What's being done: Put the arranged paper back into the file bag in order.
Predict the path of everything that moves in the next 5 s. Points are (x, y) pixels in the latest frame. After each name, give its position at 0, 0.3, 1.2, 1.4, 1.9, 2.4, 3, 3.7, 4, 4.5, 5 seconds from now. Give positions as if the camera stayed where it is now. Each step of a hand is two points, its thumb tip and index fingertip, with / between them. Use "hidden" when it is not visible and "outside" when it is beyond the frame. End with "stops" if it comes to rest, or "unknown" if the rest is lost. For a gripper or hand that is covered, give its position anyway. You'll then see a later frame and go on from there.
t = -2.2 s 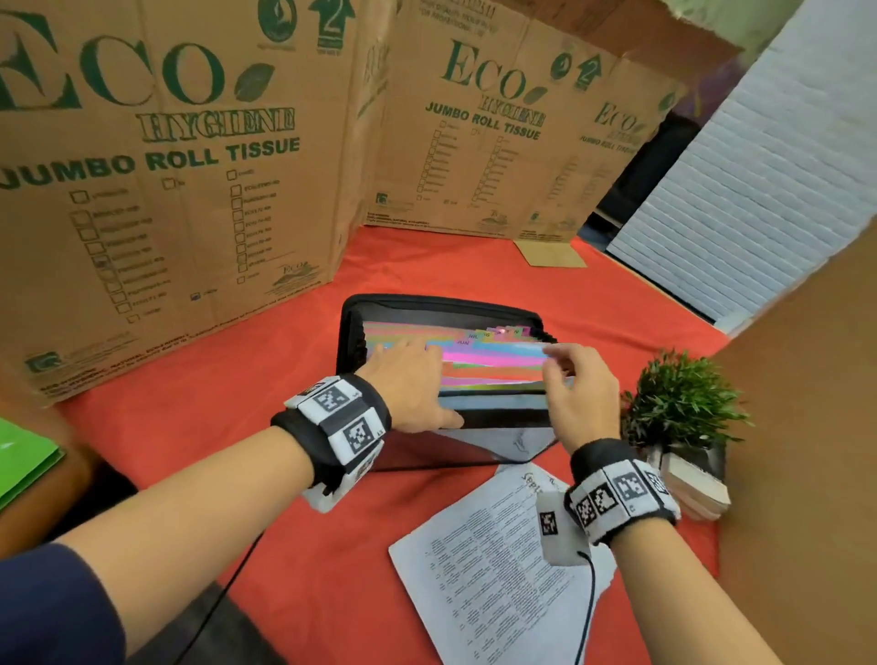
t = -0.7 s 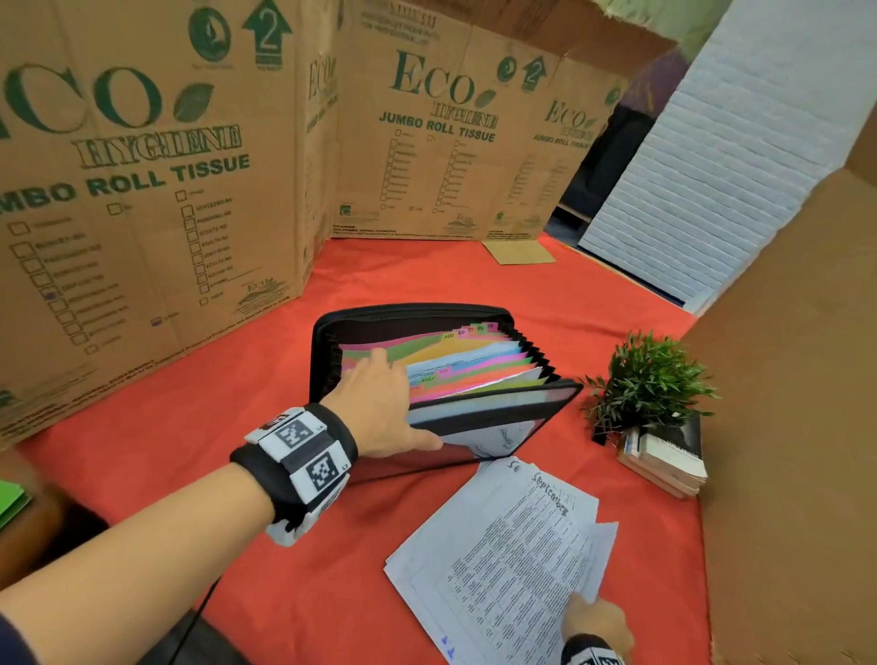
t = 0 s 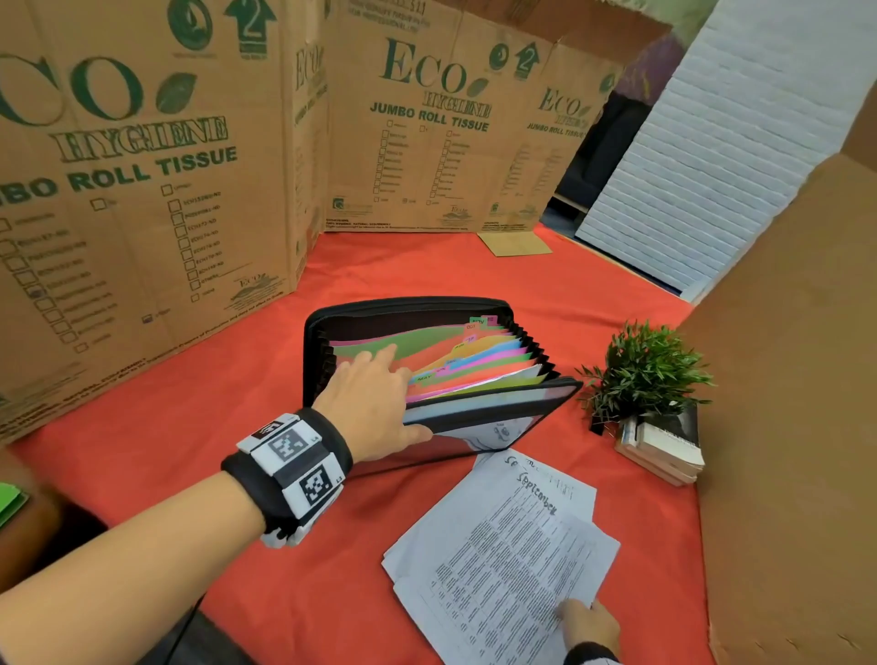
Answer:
September printed sheets: (506, 569) (503, 580) (500, 583) (495, 582) (460, 582) (485, 578) (497, 559) (534, 282) (448, 276) (453, 249) (487, 226)
left hand: (433, 430)/(404, 372) (434, 430)/(402, 376) (428, 429)/(400, 382) (429, 428)/(402, 381) (432, 426)/(405, 382) (432, 425)/(406, 379) (433, 427)/(416, 384) (431, 442)/(407, 400) stops
right hand: (569, 612)/(563, 597) (562, 619)/(568, 627) (546, 593)/(555, 591) (542, 585)/(551, 587) (542, 586)/(551, 600) (585, 575)/(589, 589) (535, 582)/(537, 581) (585, 269)/(563, 262) (491, 245)/(475, 247) (515, 217)/(501, 220) (550, 207)/(532, 202)

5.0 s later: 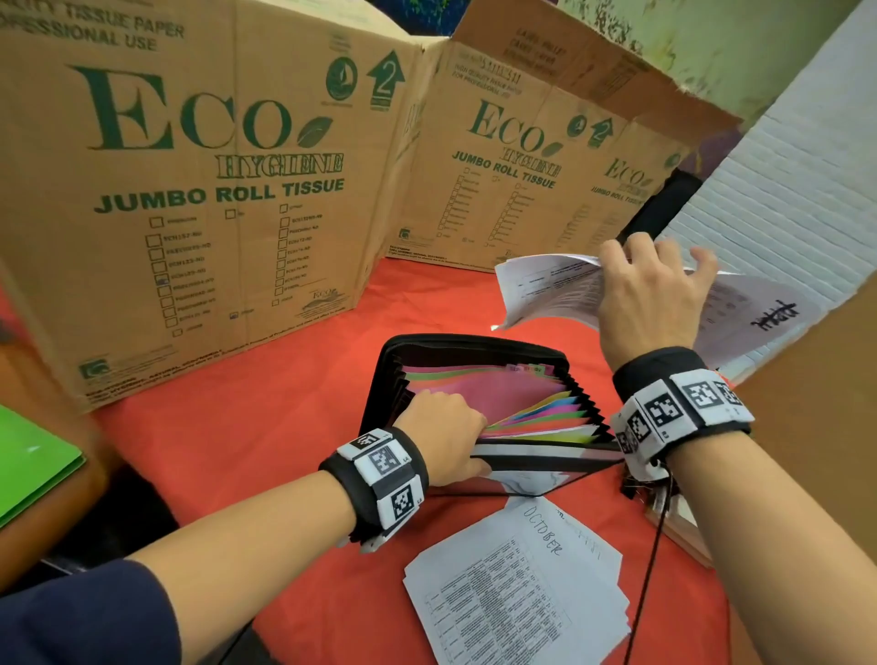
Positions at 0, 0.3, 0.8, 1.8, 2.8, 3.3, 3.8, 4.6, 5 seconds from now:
September printed sheets: (623, 302) (613, 317) (531, 356) (491, 386) hidden hidden hidden hidden hidden
October printed sheets: (511, 590) (511, 590) (511, 590) (511, 590) (504, 609) (503, 613) (510, 636) (488, 639) (485, 634)
left hand: (489, 465)/(466, 429) (490, 467)/(467, 431) (487, 458)/(460, 433) (495, 463)/(464, 430) (489, 456)/(470, 406) (486, 458)/(470, 399) (488, 456)/(464, 404) stops
right hand: (643, 282)/(624, 273) (621, 288)/(602, 285) (529, 336)/(507, 338) (510, 392)/(498, 372) (583, 565)/(593, 597) (538, 612)/outside outside (558, 631)/(623, 620) (548, 620)/(596, 603)

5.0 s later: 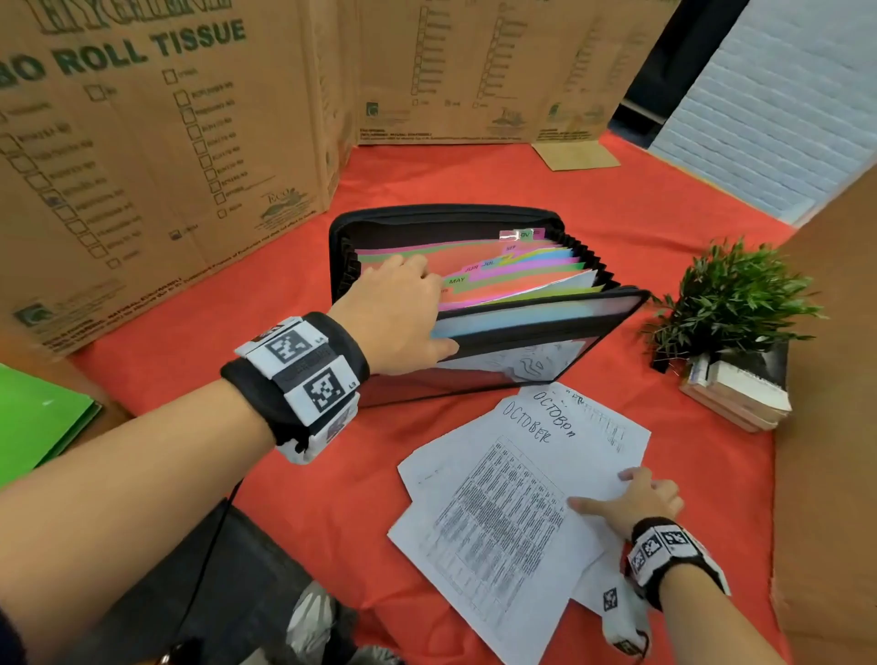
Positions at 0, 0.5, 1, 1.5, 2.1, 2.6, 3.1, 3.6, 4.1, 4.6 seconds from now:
black accordion file bag: (474, 300) (473, 297) (475, 297) (472, 294) (465, 293) (462, 296) (463, 299) (453, 301) (459, 296) (452, 291)
October printed sheets: (499, 521) (494, 517) (490, 521) (499, 511) (506, 510) (809, 301) (591, 106) (440, 168) (392, 144) (435, 262)
left hand: (456, 343)/(430, 287) (456, 339)/(428, 287) (456, 339)/(429, 286) (458, 341)/(430, 291) (455, 336)/(429, 293) (458, 349)/(446, 308) (457, 358)/(446, 317) (451, 342)/(428, 312) stops
right hand: (568, 501)/(621, 479) (565, 499)/(611, 480) (558, 511)/(595, 479) (597, 482)/(605, 489) (576, 487)/(589, 487) outside (585, 120)/(556, 123) (445, 167)/(433, 168) (413, 143)/(418, 147) (516, 257)/(486, 245)

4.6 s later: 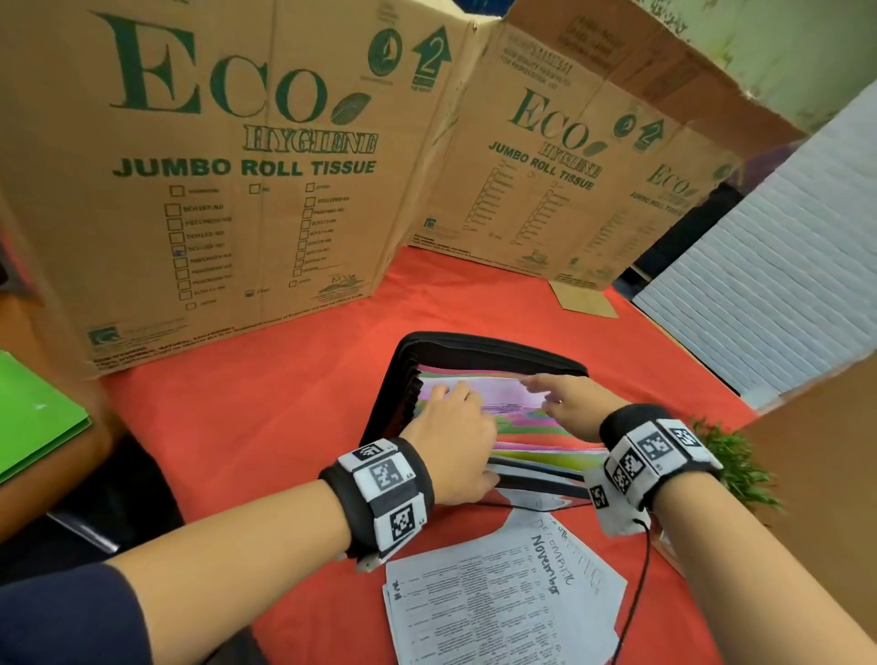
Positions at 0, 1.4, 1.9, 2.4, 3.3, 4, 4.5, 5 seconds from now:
black accordion file bag: (499, 424) (506, 433) stops
October printed sheets: (493, 398) hidden hidden hidden hidden hidden (534, 412) (534, 412)
November printed sheets: (493, 603) (476, 637) (491, 651) (485, 644) (455, 654) (460, 633) (608, 627) (816, 493)
left hand: (502, 473)/(477, 435) (502, 483)/(467, 423) (504, 487)/(469, 425) (501, 482)/(466, 421) (503, 482)/(471, 417) (504, 489)/(475, 432) (502, 489)/(472, 415) (501, 487)/(471, 416)
right hand: (549, 402)/(522, 382) outside outside outside (548, 643)/(570, 662) (518, 654)/(531, 664) (660, 632)/(661, 630) outside/(871, 485)

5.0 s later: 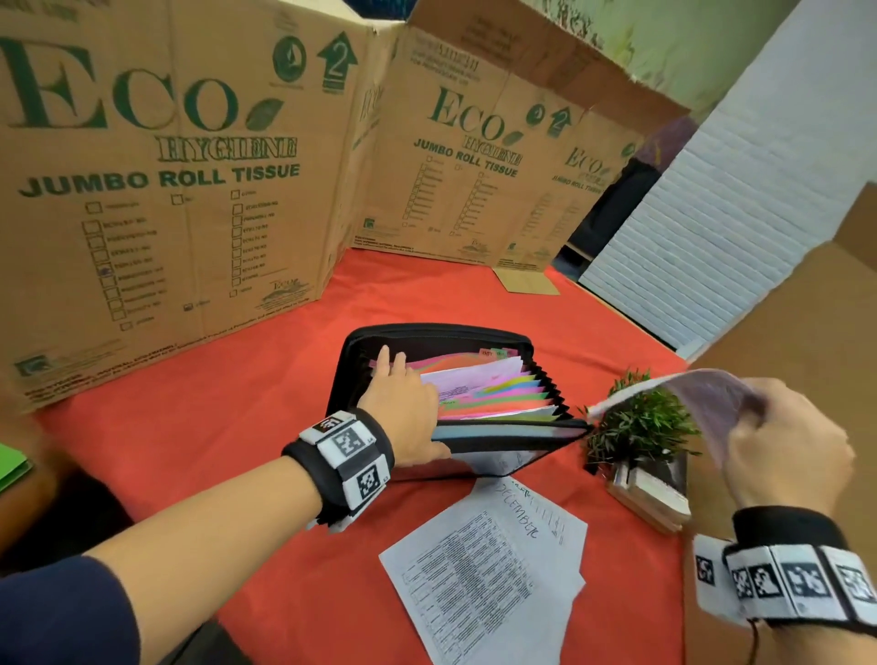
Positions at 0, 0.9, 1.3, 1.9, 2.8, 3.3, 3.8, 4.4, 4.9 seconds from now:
November printed sheets: (699, 400) (581, 338) (467, 336) (439, 385) (486, 391) hidden hidden hidden hidden
December printed sheets: (480, 576) (480, 576) (480, 576) (480, 576) (480, 576) (480, 576) (484, 598) (519, 595) (579, 555)
left hand: (450, 449)/(418, 391) (455, 455)/(426, 420) (456, 453)/(422, 433) (452, 445)/(421, 420) (468, 455)/(417, 388) (463, 465)/(431, 395) (461, 450)/(427, 392) (463, 451)/(435, 397) (459, 439)/(435, 396)
right hand: (756, 408)/(742, 388) (569, 332)/(553, 324) (472, 306)/(454, 305) (492, 368)/(466, 351) (516, 418)/(498, 407) (616, 508)/(605, 525) (502, 598)/(524, 646) (561, 616)/(566, 633) (617, 548)/(615, 552)

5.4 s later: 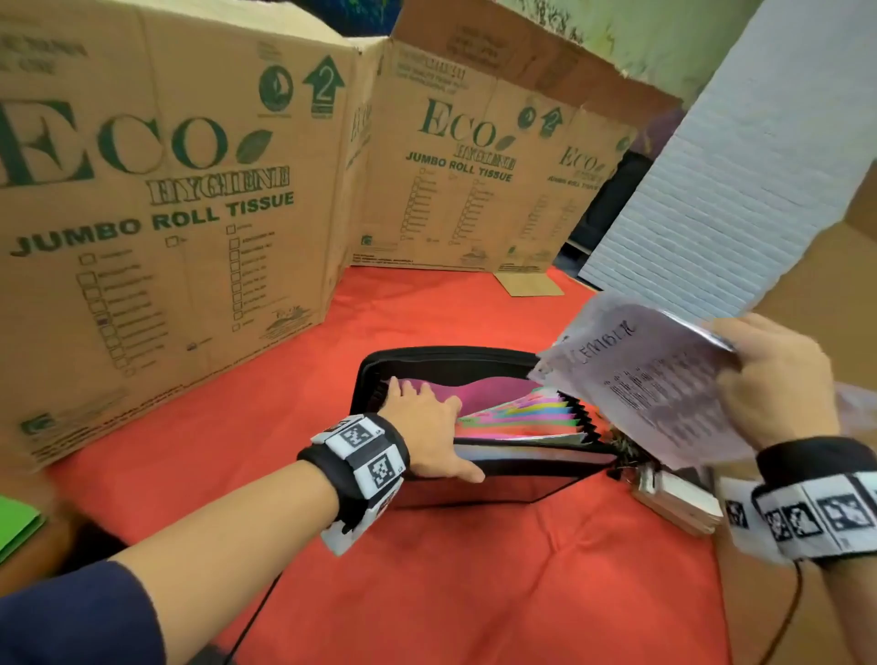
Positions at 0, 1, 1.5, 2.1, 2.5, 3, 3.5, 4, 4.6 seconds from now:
December printed sheets: (665, 380) (506, 298) (513, 318) (453, 351) (437, 351) (461, 361) (450, 353) (446, 337) (467, 265)
left hand: (482, 477)/(445, 409) (483, 453)/(436, 414) (483, 464)/(435, 403) (470, 450)/(432, 431) (477, 463)/(431, 418) (483, 479)/(447, 423) (481, 475)/(442, 428) (491, 493)/(474, 428) (485, 479)/(481, 431)
right hand: (732, 358)/(697, 336) (535, 278)/(513, 292) (509, 313)/(496, 326) (471, 340)/(456, 346) (481, 342)/(466, 346) (500, 342)/(486, 340) (516, 326)/(499, 333) (499, 307)/(500, 316) (556, 283)/(559, 285)

